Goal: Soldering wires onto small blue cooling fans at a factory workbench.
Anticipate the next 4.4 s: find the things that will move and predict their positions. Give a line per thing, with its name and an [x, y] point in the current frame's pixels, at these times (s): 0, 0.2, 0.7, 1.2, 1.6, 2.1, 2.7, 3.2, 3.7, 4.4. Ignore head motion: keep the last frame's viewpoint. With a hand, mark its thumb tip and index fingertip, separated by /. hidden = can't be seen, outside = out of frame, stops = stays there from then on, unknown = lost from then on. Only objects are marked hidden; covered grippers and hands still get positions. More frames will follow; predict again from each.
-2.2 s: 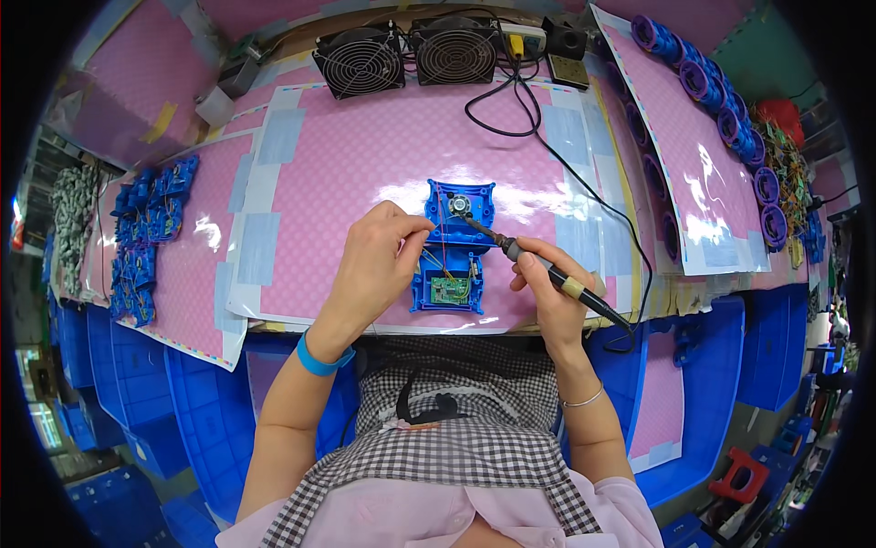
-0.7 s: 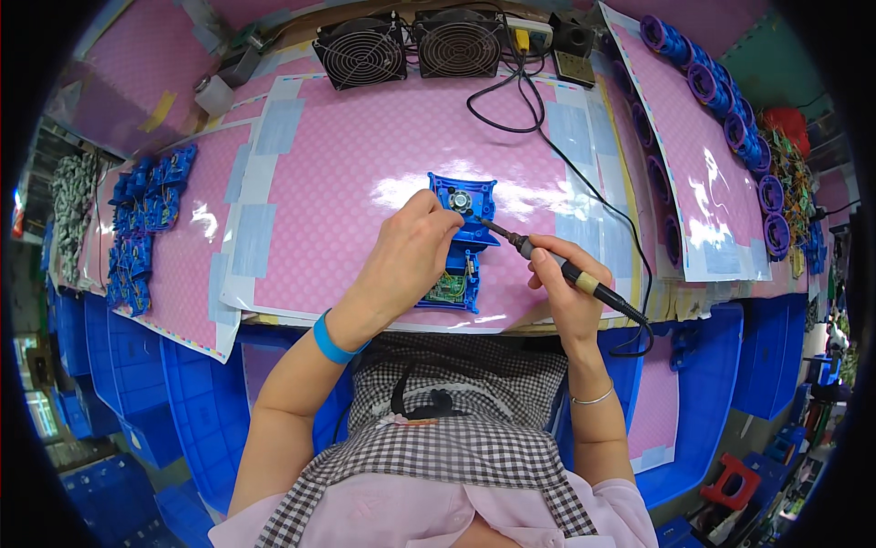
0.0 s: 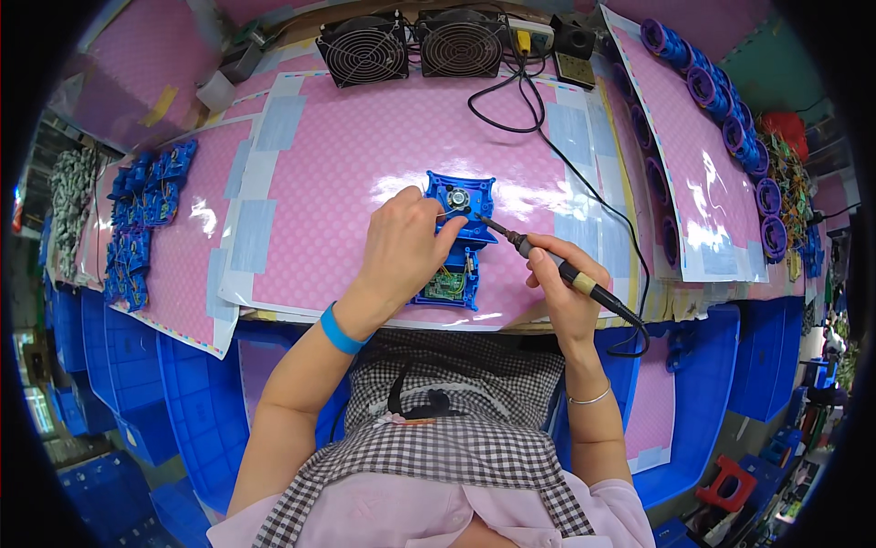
soldering iron: [564, 270] [565, 270] [564, 272] [564, 271] [568, 275] [574, 275] [573, 277] [547, 267] [547, 266] [751, 282]
left hand: [453, 222]/[438, 218] [447, 215]/[440, 211] [457, 227]/[456, 217] [456, 225]/[457, 215] [455, 224]/[455, 214] [456, 224]/[457, 218] [417, 230]/[410, 223] [445, 216]/[441, 207] [447, 218]/[445, 207] [428, 220]/[423, 212]
right hand: [535, 252]/[532, 236] [535, 253]/[534, 238] [535, 254]/[533, 237] [533, 254]/[532, 238] [542, 261]/[540, 242] [551, 258]/[548, 240] [549, 260]/[547, 242] [518, 251]/[517, 235] [516, 250]/[513, 232] [759, 253]/[757, 236]

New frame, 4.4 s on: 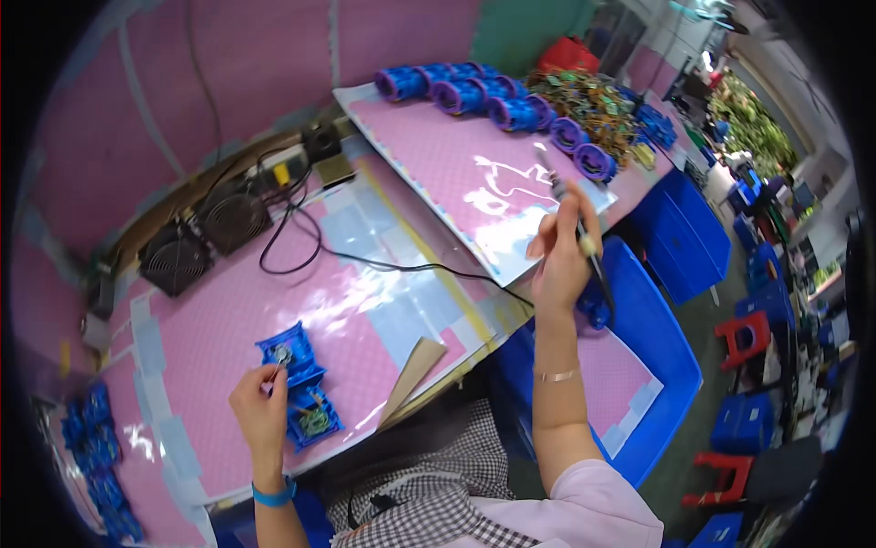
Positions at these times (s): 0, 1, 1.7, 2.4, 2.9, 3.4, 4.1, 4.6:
soldering iron: [579, 229] hidden [329, 295] [353, 362] [374, 365] [369, 362] [378, 357] [378, 353]
blue fan housing with circuit board: [300, 386] [138, 481] [128, 485] stops
blue fan housing with circuit board: [594, 163] [503, 167] [271, 361] [273, 391] stops
left hand: [280, 372]/[275, 367] [148, 485]/[146, 478] [253, 387]/[245, 395] [262, 412]/[256, 418] [260, 379]/[264, 363] [268, 374]/[269, 368] [275, 373]/[275, 361] [283, 361]/[283, 346]
right hand: [566, 200]/[559, 186] [523, 174]/[544, 157] [288, 300]/[294, 283] [331, 365]/[329, 362] [346, 367]/[338, 358] [341, 362]/[334, 353] [351, 356]/[342, 344] [349, 355]/[344, 344]

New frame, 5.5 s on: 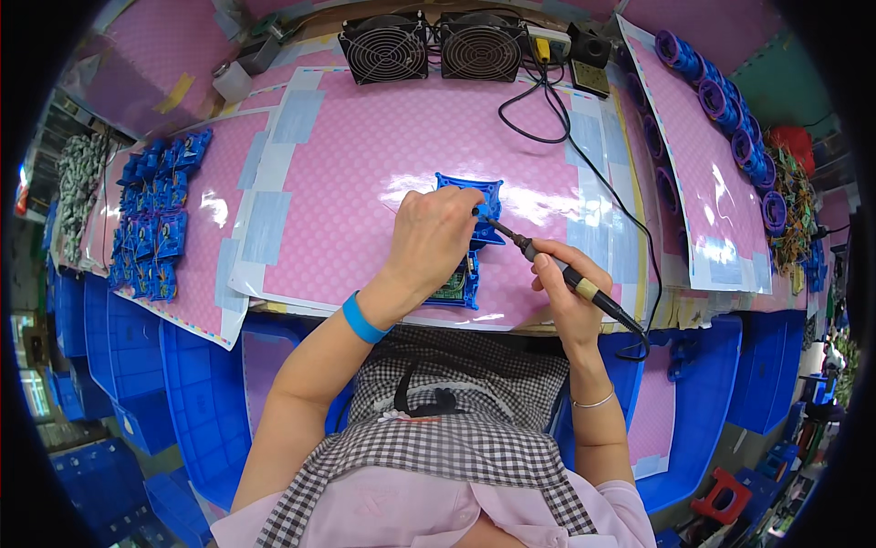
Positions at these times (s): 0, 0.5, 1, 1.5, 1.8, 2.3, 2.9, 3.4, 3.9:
left hand: [470, 215]/[474, 200] [446, 208]/[436, 199] [466, 224]/[463, 213] [455, 217]/[452, 215] [455, 219]/[453, 214] [456, 219]/[455, 212] [439, 211]/[432, 204] [456, 217]/[450, 203] [468, 226]/[467, 219]
right hand: [540, 257]/[538, 242] [542, 257]/[539, 241] [544, 257]/[541, 240] [535, 258]/[532, 240] [524, 252]/[520, 235] [548, 253]/[544, 235] stops

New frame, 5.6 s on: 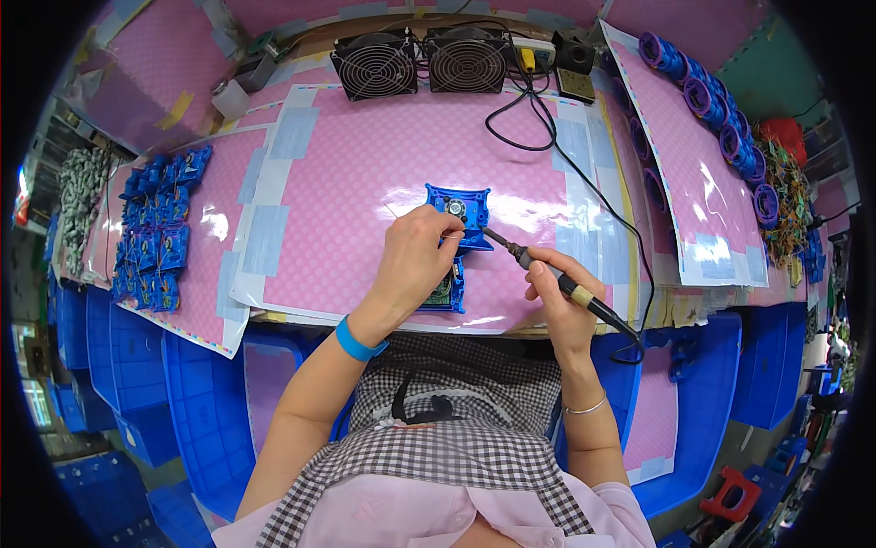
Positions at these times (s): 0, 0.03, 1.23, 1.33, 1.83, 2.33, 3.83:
soldering iron: [561, 281] [563, 281] [713, 138] [724, 149] [680, 179] [561, 251] [560, 228]
blue fan housing with circuit board: [454, 249] [454, 249] [437, 229] [446, 225] [274, 225] [225, 256] [219, 185]
blue fan housing with circuit board: hidden hidden [729, 133] [736, 144] [667, 93] [490, 225] [459, 243]
left hand: [457, 235]/[457, 227] [456, 234]/[456, 227] [448, 263]/[421, 233] [454, 253]/[427, 226] [279, 237]/[283, 224] [230, 264]/[230, 253] [385, 284]/[389, 252]
right hand: [533, 265]/[531, 250] [535, 265]/[533, 250] [715, 135]/[731, 132] [729, 149]/[737, 143] [660, 132]/[689, 120] [511, 257]/[535, 224] [513, 202]/[531, 197]

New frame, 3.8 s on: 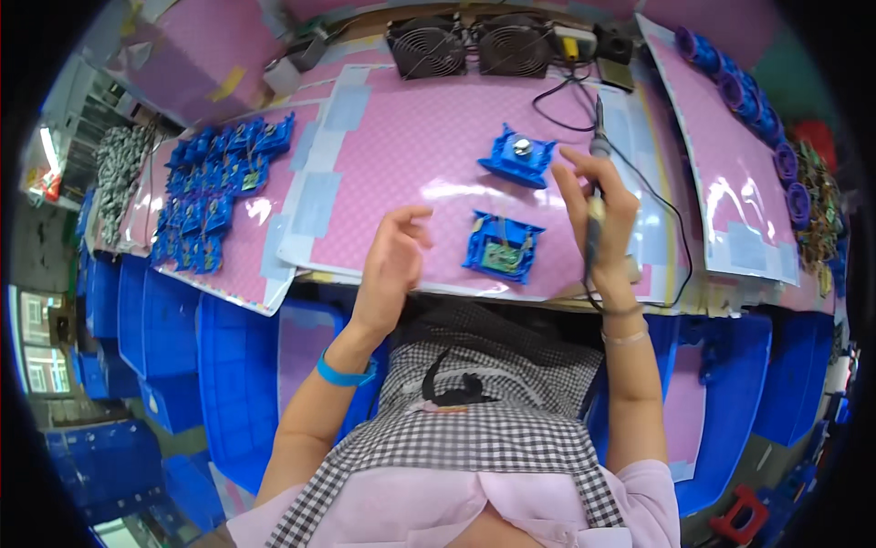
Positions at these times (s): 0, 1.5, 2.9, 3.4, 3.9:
soldering iron: [595, 199] [634, 277] [594, 241] [579, 232] [576, 239]
left hand: [425, 243]/[429, 217] [276, 144]/[294, 126] [454, 196]/[455, 191] [463, 188]/[465, 176] [470, 186]/[472, 174]
right hand: [551, 171]/[568, 168] [622, 241]/[617, 218] [570, 230]/[573, 218] [553, 217]/[550, 202] [551, 225]/[549, 210]

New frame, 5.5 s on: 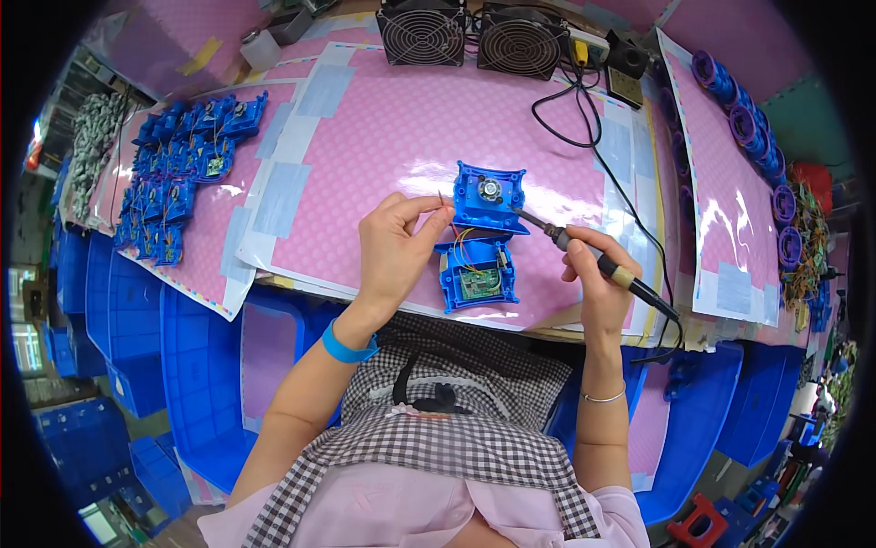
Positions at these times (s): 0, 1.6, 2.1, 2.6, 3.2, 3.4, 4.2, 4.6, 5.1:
soldering iron: [600, 260] [591, 266] [602, 271] [600, 271] [612, 273] [612, 272] [585, 266] [573, 264] [588, 266]
left hand: [449, 214]/[445, 205] [490, 213]/[489, 203] [491, 212]/[489, 207] [491, 213]/[491, 201] [464, 228]/[454, 229] [462, 233]/[449, 236] [480, 210]/[477, 203] stops
right hand: [574, 243]/[571, 228] [564, 249]/[563, 232] [574, 253]/[574, 236] [574, 253]/[572, 235] [591, 253]/[589, 236] [589, 254]/[588, 237] unknown

